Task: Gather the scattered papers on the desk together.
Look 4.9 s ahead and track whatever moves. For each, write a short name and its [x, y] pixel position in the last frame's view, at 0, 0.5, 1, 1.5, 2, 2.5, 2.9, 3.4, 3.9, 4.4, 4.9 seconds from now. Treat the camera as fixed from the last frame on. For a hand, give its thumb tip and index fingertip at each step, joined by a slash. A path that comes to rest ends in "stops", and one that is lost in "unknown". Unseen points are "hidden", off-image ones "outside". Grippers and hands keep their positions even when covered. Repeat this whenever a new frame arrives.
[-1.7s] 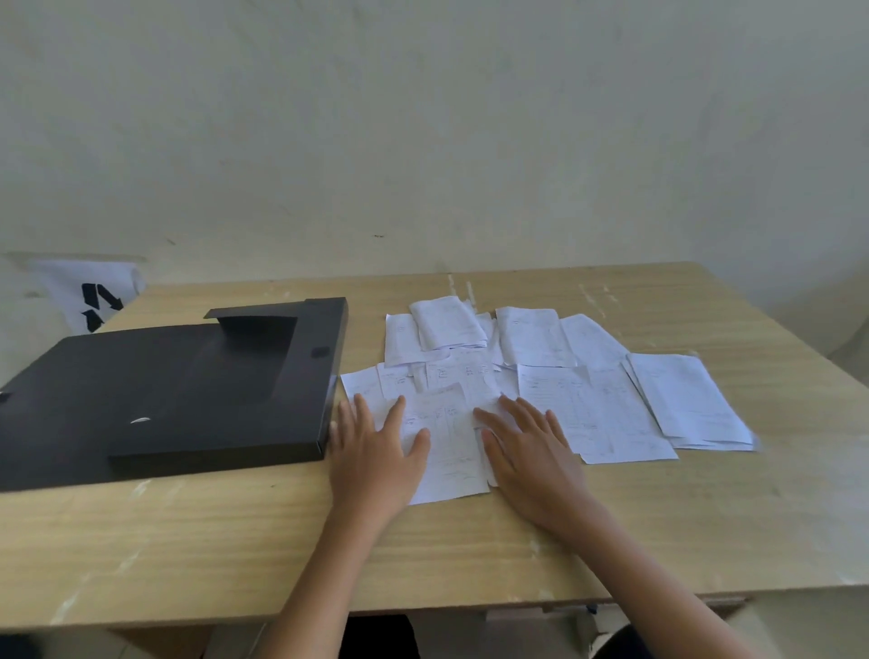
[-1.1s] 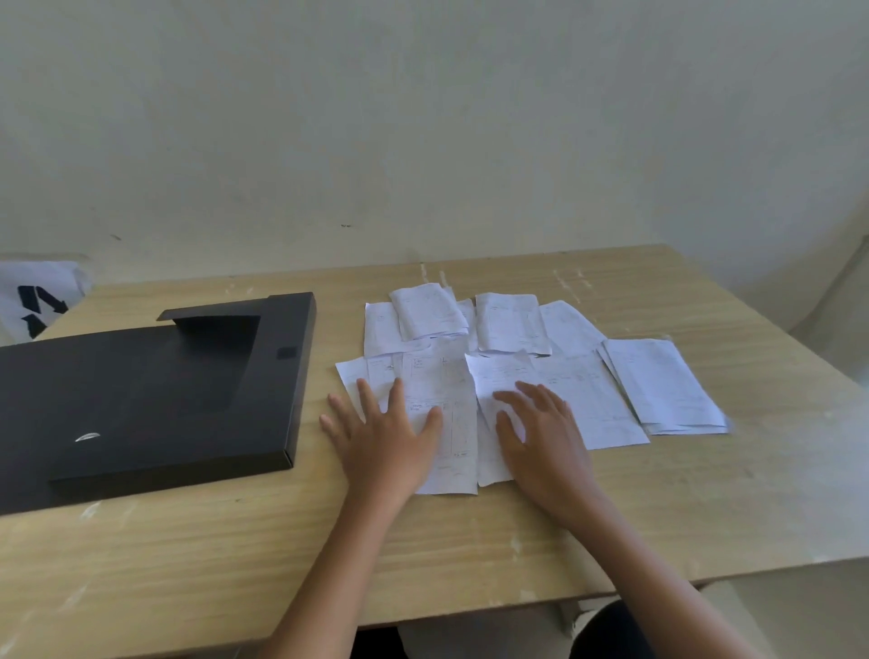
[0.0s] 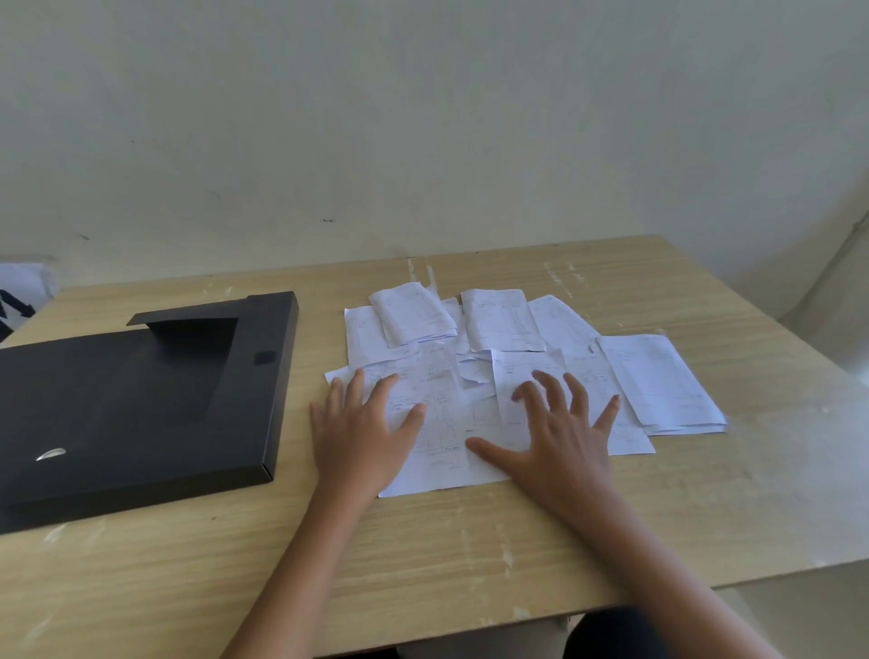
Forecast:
white paper receipts: [482, 387] [479, 384] [485, 384] [475, 380] [496, 384] [528, 384] [531, 385] [517, 389] [511, 379] [520, 374] [533, 373]
left hand: [419, 403]/[392, 373] [419, 397]/[393, 371] [451, 384]/[421, 353] [425, 345]/[411, 328] [446, 345]/[439, 323] [537, 344]/[522, 328] [547, 370]/[522, 342] [523, 347]/[500, 338] [501, 338]/[477, 335] [538, 339]/[523, 329] [552, 332]/[544, 336]
right hand: [472, 438]/[513, 401] [471, 430]/[480, 388] [510, 391]/[513, 369] [502, 358]/[489, 353] [560, 350]/[560, 330] [625, 382]/[668, 375] [617, 378]/[661, 379] [612, 381]/[660, 382] [614, 380]/[652, 380] [613, 378]/[659, 378] [622, 368]/[665, 370]

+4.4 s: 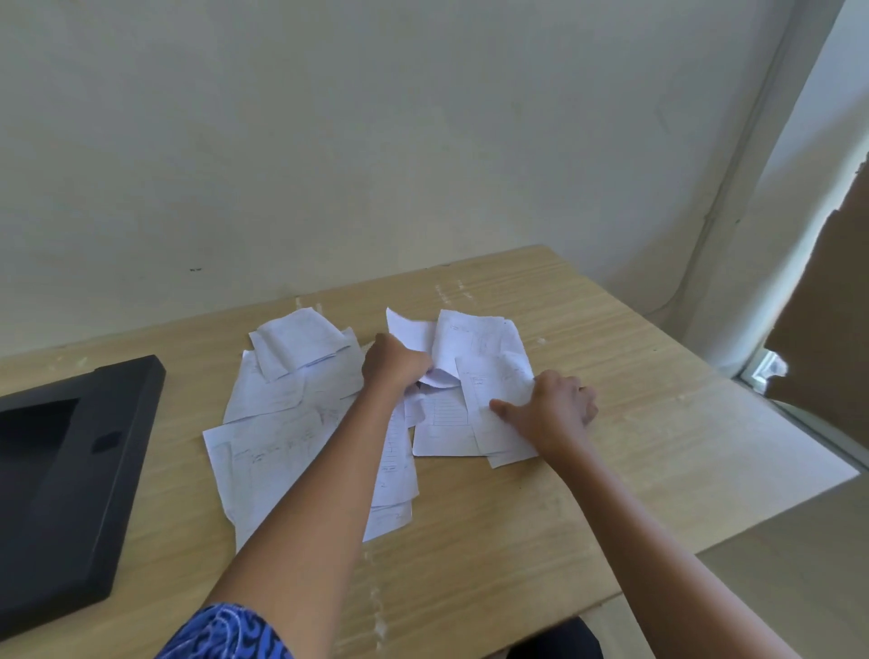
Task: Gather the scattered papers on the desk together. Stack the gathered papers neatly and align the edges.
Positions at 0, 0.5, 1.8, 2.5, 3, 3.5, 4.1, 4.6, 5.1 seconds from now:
white paper receipts: [407, 408] [419, 405] [395, 415] [396, 413] [377, 398] [370, 415] [377, 423] [379, 418] [315, 428]
left hand: [422, 368]/[408, 359] [432, 360]/[425, 365] [487, 380]/[475, 380] [489, 372]/[469, 366] [494, 331]/[489, 305] [471, 353]/[438, 353] [493, 376]/[472, 364] [494, 358]/[451, 337] [305, 397]/[250, 393]
right hand: [495, 399]/[539, 390] [502, 387]/[545, 381] [519, 393]/[534, 367] [520, 393]/[534, 373] [524, 463]/[547, 368] [514, 446]/[538, 371] [515, 442]/[531, 391] [498, 438]/[518, 378] [368, 403]/[369, 386]

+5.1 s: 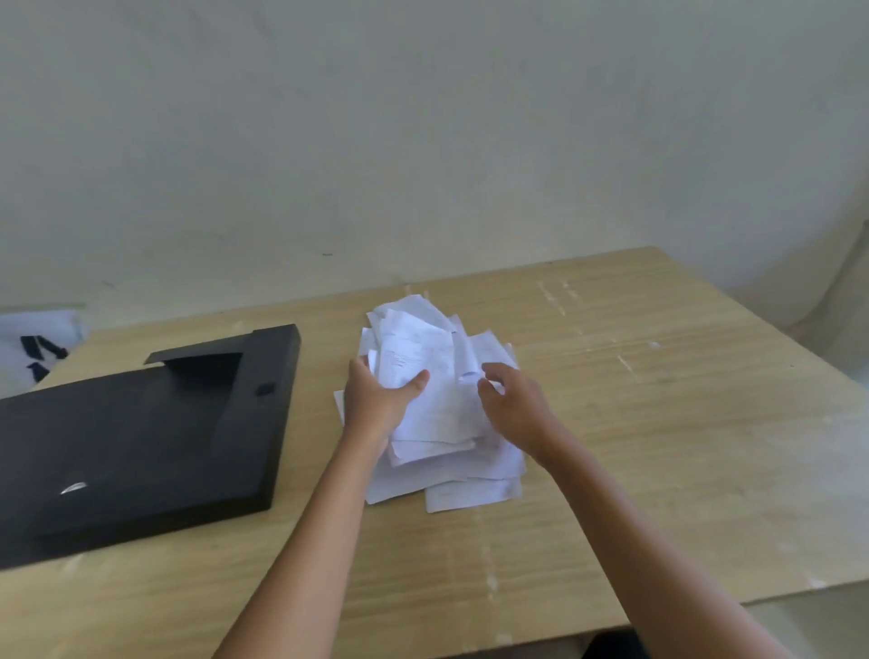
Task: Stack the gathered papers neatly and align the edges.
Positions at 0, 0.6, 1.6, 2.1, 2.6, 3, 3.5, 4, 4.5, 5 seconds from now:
white paper receipts: [432, 401] [431, 407] [435, 414] [431, 427] [429, 434] [433, 414] [434, 410] [439, 410] [441, 411] [451, 410]
left hand: [426, 371]/[377, 363] [399, 398]/[380, 381] [394, 325]/[414, 320] [418, 317]/[427, 322] [413, 388]/[389, 347] [402, 428]/[376, 385] [389, 386]/[386, 379] [383, 392]/[373, 378] [404, 383]/[376, 390] [418, 385]/[398, 361]
right hand: [482, 384]/[480, 369] [491, 387]/[489, 377] [464, 383]/[483, 359] [448, 415]/[488, 357] [464, 455]/[485, 380] [465, 419]/[483, 374] [470, 476]/[483, 377] [474, 415]/[486, 379] [458, 421]/[491, 377] [464, 411]/[486, 376]

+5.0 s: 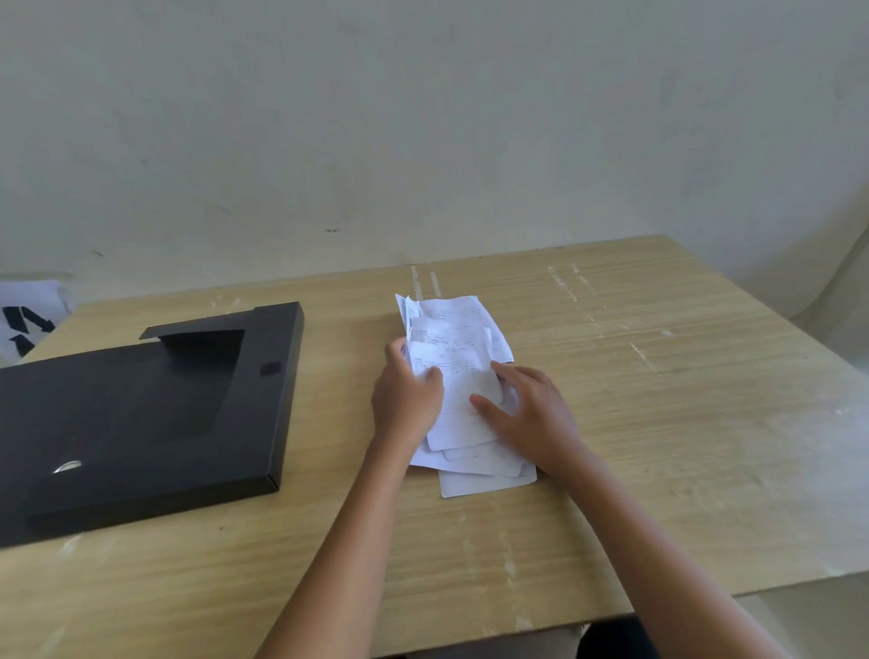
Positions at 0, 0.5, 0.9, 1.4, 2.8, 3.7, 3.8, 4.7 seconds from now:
white paper receipts: [462, 394] [457, 395] [467, 390] [429, 386] [438, 393] [433, 401] [432, 401] [380, 410]
left hand: [428, 368]/[407, 342] [438, 357]/[412, 344] [435, 361]/[426, 350] [398, 363]/[391, 350] [418, 376]/[416, 355] [413, 367]/[400, 344] [409, 368]/[397, 346] [345, 390]/[325, 371]
right hand: [476, 395]/[497, 360] [463, 412]/[493, 357] [457, 409]/[504, 349] [502, 426]/[533, 402] [492, 364]/[494, 391] [489, 370]/[462, 335] [507, 364]/[478, 331] [468, 421]/[508, 397]

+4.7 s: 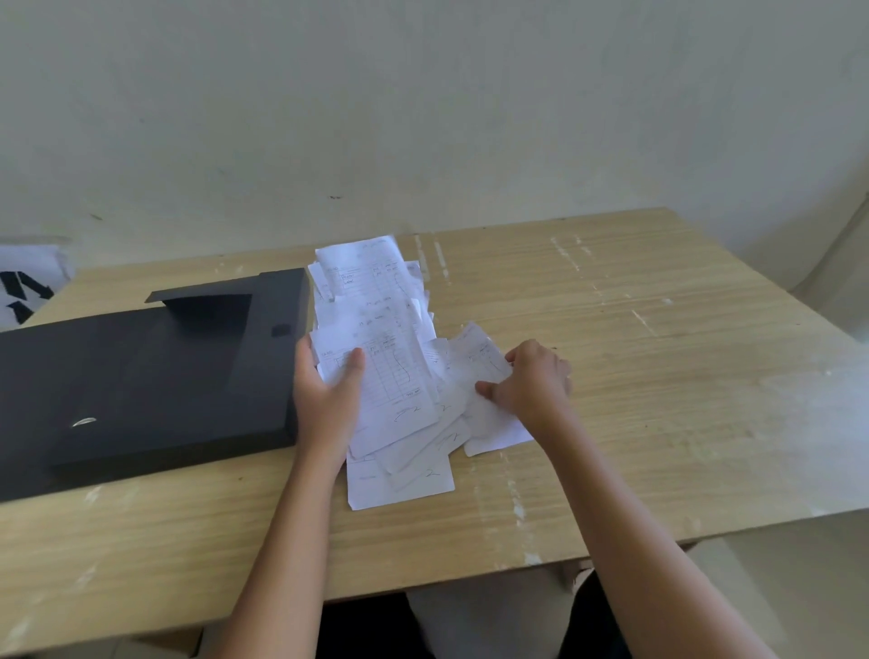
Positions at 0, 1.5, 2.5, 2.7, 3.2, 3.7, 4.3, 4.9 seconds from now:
white paper receipts: [391, 370] [480, 254] [452, 282] [449, 291] [456, 323] [450, 328] [452, 330] [482, 314]
left hand: [358, 349]/[339, 331] [460, 262]/[439, 238] [407, 244]/[423, 231] [390, 251]/[415, 241] [417, 268]/[433, 269] [440, 324]/[428, 313] [433, 319]/[426, 312] [475, 314]/[463, 301]
right hand: [477, 382]/[514, 360] [464, 318]/[508, 253] [460, 317]/[506, 248] [460, 318]/[504, 263] [458, 330]/[485, 290] [508, 317]/[490, 347] [516, 363]/[517, 352] [502, 324]/[495, 317]

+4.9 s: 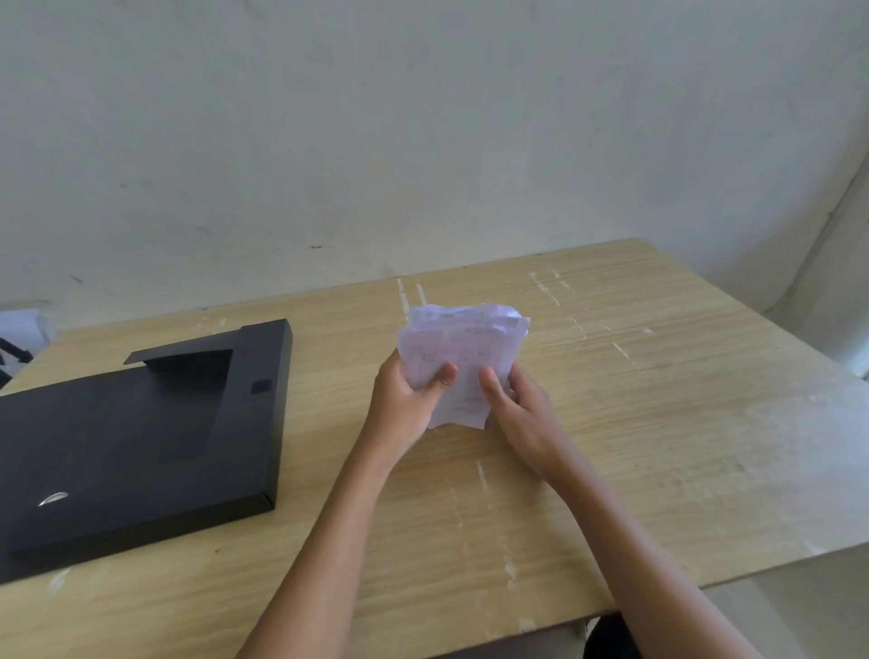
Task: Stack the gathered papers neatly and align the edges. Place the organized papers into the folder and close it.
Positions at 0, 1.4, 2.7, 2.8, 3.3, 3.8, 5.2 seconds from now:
white paper receipts: [462, 360] [466, 374] [454, 378] [451, 387] [447, 377] [470, 394] [385, 380]
left hand: [455, 360]/[443, 348] [441, 365]/[426, 346] [418, 382]/[424, 373] [415, 382]/[429, 370] [405, 381]/[398, 362] [458, 373]/[438, 309] [359, 383]/[363, 394]
right hand: [481, 369]/[476, 362] [485, 359]/[478, 357] [475, 366]/[508, 314] [465, 376]/[475, 333] [473, 379]/[483, 365] [474, 404]/[475, 396] [415, 386]/[405, 389]

